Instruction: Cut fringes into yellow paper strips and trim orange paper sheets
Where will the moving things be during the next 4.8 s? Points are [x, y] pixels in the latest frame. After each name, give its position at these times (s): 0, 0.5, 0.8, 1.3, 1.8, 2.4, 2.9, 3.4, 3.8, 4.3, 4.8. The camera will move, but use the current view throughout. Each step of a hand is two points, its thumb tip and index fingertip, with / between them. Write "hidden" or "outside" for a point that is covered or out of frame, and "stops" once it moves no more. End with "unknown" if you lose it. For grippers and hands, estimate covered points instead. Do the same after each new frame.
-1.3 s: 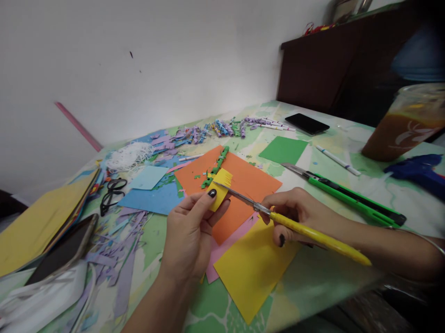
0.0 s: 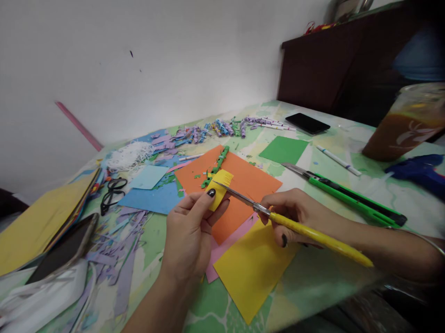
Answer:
right hand: [264, 244]/[268, 229] [264, 245]/[268, 232] [263, 243]/[268, 232] [262, 245]/[269, 231] [269, 252]/[269, 229] [266, 251]/[270, 231] [263, 244]/[268, 232] [264, 248]/[270, 234] [263, 248]/[270, 234] [268, 253]/[271, 231] [266, 250]/[270, 231]

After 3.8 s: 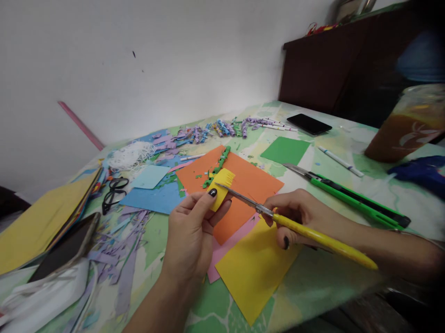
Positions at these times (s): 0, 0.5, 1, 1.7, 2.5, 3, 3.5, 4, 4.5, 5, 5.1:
right hand: [266, 248]/[272, 234] [271, 254]/[273, 231] [269, 251]/[272, 231] [266, 246]/[272, 235] [273, 251]/[273, 231] [267, 250]/[272, 233] [268, 249]/[270, 234] [273, 254]/[273, 233] [271, 254]/[272, 232] [267, 251]/[271, 234] [268, 251]/[271, 234]

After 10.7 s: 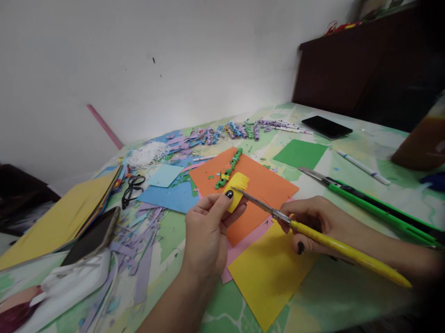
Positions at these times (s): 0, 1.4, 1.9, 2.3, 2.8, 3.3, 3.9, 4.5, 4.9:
right hand: [282, 250]/[294, 238] [289, 260]/[289, 237] [291, 261]/[293, 238] [289, 260]/[292, 237] [287, 258]/[294, 239] [283, 252]/[296, 237] stops

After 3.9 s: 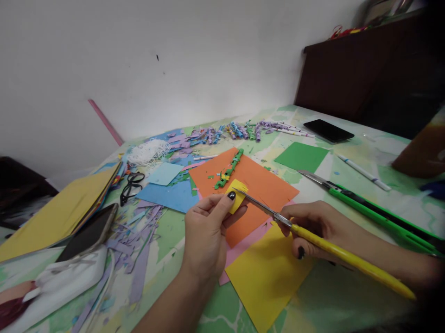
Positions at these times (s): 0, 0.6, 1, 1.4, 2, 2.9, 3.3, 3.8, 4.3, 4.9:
right hand: [283, 254]/[297, 244] [281, 252]/[299, 242] [280, 253]/[297, 241] [288, 260]/[287, 239] [291, 265]/[286, 241] [281, 253]/[293, 241] [280, 251]/[292, 242] [288, 265]/[289, 241] [291, 267]/[293, 242] [282, 255]/[293, 244]

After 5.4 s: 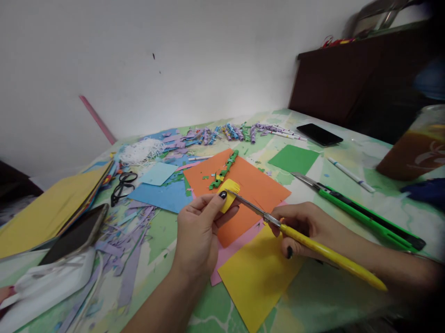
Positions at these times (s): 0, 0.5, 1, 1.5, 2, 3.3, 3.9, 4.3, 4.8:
scissors with yellow and red handles: [286, 229] [285, 229] [287, 231] [286, 230] [286, 230] [288, 223] [284, 212] [279, 192] [276, 174]
small fringed yellow paper strip: [230, 193] [229, 194] [229, 189] [229, 192] [228, 193] [225, 183] [219, 178] [213, 189] [209, 142]
left hand: [229, 193]/[224, 198] [227, 192]/[224, 198] [227, 192]/[224, 196] [228, 192]/[224, 197] [229, 193]/[223, 197] [221, 186]/[217, 190] [215, 179]/[214, 185] [211, 185]/[211, 193] [209, 143]/[207, 149]
right hand: [269, 251]/[285, 243] [271, 254]/[285, 242] [273, 257]/[282, 244] [276, 260]/[282, 246] [275, 252]/[280, 245] [283, 249]/[283, 238] [278, 226]/[268, 224] [276, 194]/[272, 208] [261, 177]/[251, 184]

